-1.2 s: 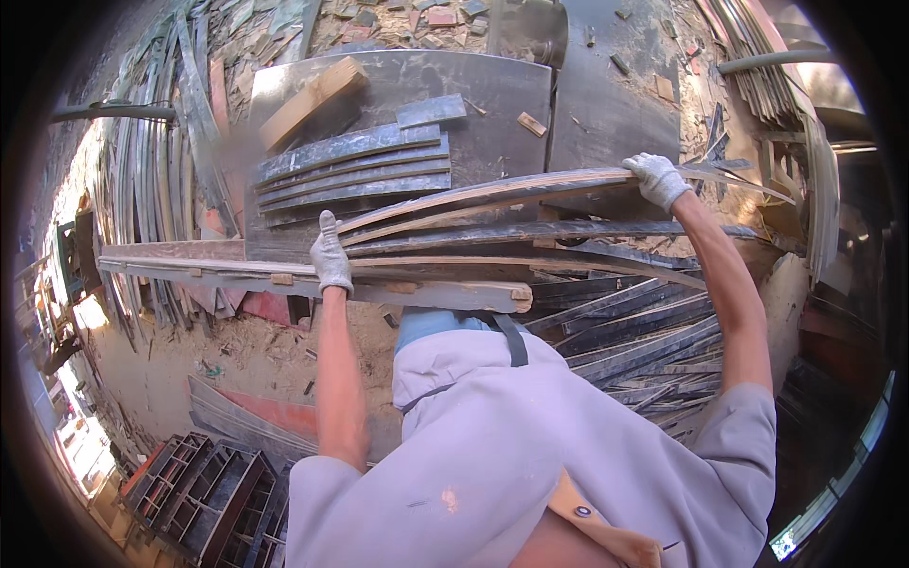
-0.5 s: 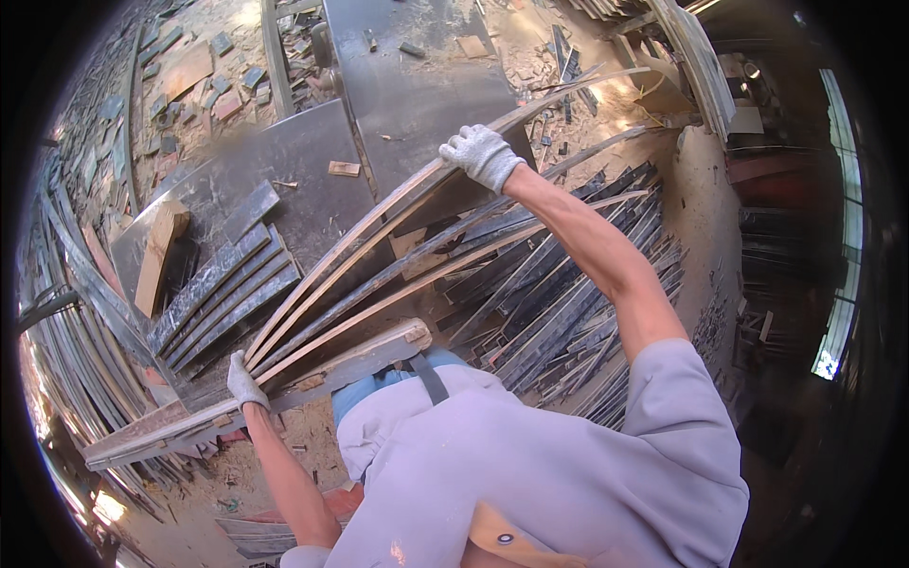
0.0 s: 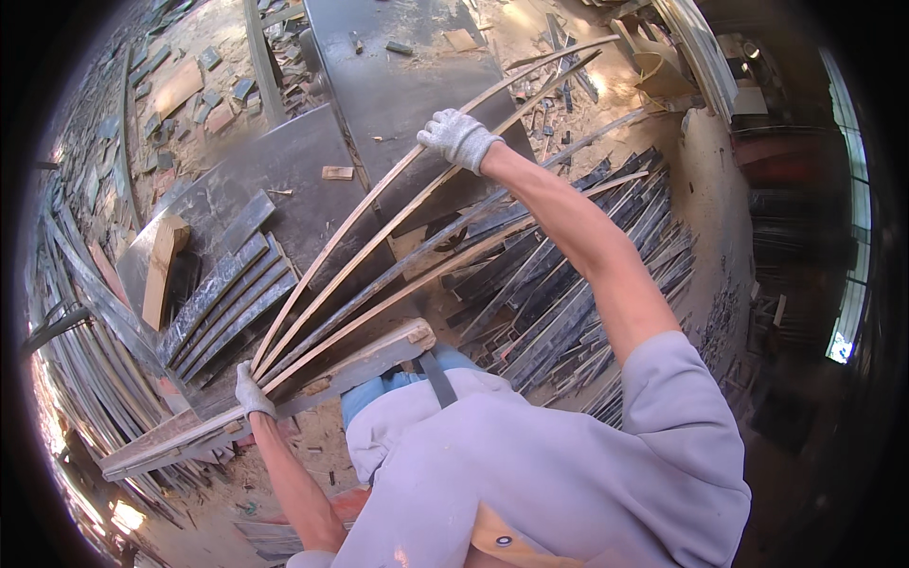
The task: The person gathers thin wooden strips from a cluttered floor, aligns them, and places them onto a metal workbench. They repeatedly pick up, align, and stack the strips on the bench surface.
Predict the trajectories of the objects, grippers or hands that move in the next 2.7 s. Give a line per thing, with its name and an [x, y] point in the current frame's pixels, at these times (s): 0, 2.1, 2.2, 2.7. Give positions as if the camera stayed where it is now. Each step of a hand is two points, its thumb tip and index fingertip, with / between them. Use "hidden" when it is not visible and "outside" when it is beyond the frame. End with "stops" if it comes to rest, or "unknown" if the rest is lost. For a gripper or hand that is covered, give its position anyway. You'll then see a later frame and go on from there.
left hand: [240, 362]/[250, 357] [250, 350]/[247, 357] [264, 352]/[248, 360] [275, 347]/[249, 354]
right hand: [429, 143]/[428, 141] [483, 164]/[460, 148] [487, 162]/[458, 141] [488, 161]/[466, 148]

